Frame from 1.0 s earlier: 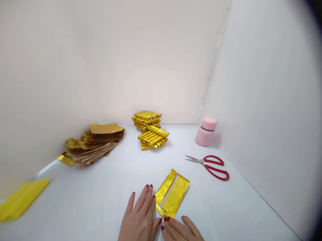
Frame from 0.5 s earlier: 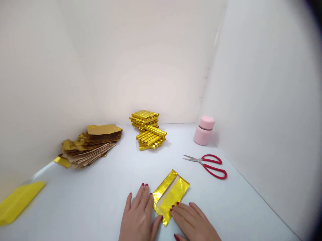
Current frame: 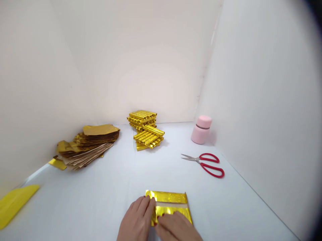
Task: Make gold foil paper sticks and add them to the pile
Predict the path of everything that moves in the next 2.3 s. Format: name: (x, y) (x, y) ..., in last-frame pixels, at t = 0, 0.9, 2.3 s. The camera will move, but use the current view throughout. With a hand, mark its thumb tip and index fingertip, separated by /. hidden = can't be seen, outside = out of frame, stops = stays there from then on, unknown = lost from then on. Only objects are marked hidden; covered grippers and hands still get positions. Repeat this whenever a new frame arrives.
left hand: (149, 215)/(158, 201) (149, 221)/(152, 219) (144, 212)/(154, 214)
right hand: (160, 225)/(154, 224) (188, 218)/(186, 221) (193, 226)/(190, 217)

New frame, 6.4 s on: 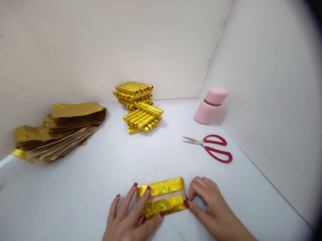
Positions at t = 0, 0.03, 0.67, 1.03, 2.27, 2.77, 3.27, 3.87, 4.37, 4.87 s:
gold foil paper sheet: (162, 197) (162, 197) (161, 196) (161, 195) (160, 201) (161, 198) (161, 199) (156, 186) stops
left hand: (139, 212)/(158, 213) (142, 214)/(159, 212) (154, 235)/(161, 214) (151, 234)/(160, 214) unknown
right hand: (189, 199)/(193, 205) (189, 199)/(193, 205) (171, 236)/(160, 226) (183, 235)/(173, 219) (179, 240)/(171, 213) (189, 234)/(176, 218) (172, 237)/(166, 216) (170, 224)/(165, 202) (166, 219)/(163, 197) (165, 218)/(163, 198)

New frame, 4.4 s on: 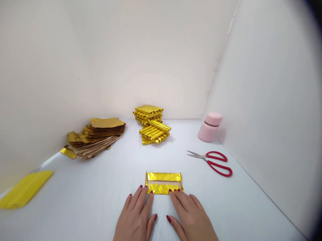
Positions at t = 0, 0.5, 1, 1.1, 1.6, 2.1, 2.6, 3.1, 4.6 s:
left hand: (152, 210)/(153, 194) (154, 211)/(150, 193) (158, 210)/(155, 193) (158, 210)/(157, 193) (153, 207)/(157, 193) (147, 201)/(156, 193) (142, 197)/(154, 188) (142, 195)/(154, 191) (147, 173)/(152, 178)
right hand: (172, 211)/(170, 195) (172, 211)/(170, 196) (171, 211)/(168, 196) (171, 208)/(165, 194) (180, 207)/(170, 198) (189, 201)/(177, 197) (188, 196)/(180, 200) (188, 194)/(179, 196) (180, 176)/(176, 180)

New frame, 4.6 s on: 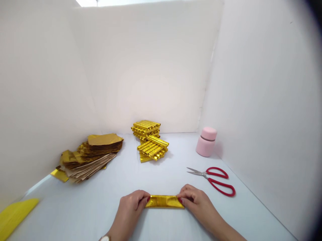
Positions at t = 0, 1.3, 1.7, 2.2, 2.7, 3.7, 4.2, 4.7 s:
gold foil paper sheet: (165, 202) (165, 199) (166, 183) (168, 185) (167, 186) (166, 184) (165, 188) (165, 189)
left hand: (145, 197)/(151, 202) (147, 193)/(152, 187) (151, 176)/(153, 174) (154, 187)/(155, 182) (154, 183)/(153, 187) (153, 183)/(153, 187) (151, 187)/(152, 192) (148, 187)/(153, 192)
right hand: (181, 198)/(177, 204) (180, 197)/(176, 196) (179, 184)/(180, 185) (180, 183)/(181, 188) (180, 185)/(182, 190) (182, 180)/(181, 186) (181, 186)/(181, 192) (181, 185)/(180, 192)

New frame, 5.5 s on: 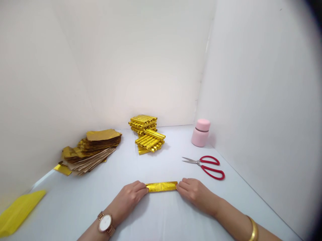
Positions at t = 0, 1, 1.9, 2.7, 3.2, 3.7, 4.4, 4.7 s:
left hand: (146, 192)/(151, 194) (159, 206)/(159, 192) (159, 203)/(159, 191) (158, 205)/(159, 192) (159, 205)/(157, 188) (156, 206)/(154, 187) (147, 200)/(150, 186) (144, 194)/(151, 193)
right hand: (181, 188)/(180, 195) (181, 200)/(176, 190) (181, 203)/(176, 190) (170, 205)/(168, 185) (175, 203)/(167, 186) (170, 212)/(169, 187) (169, 211)/(168, 188) (171, 208)/(166, 189)

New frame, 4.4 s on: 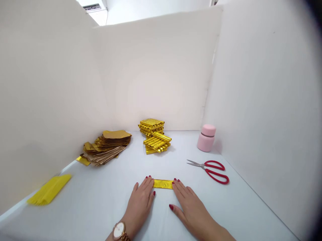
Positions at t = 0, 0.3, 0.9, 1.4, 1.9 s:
left hand: (153, 192)/(156, 181) (150, 187)/(156, 187) (162, 193)/(159, 185) (166, 201)/(164, 185) (164, 205)/(165, 185)
right hand: (172, 204)/(172, 185) (174, 201)/(170, 185) (177, 187)/(169, 186) (180, 185)/(173, 182) (161, 204)/(161, 180)

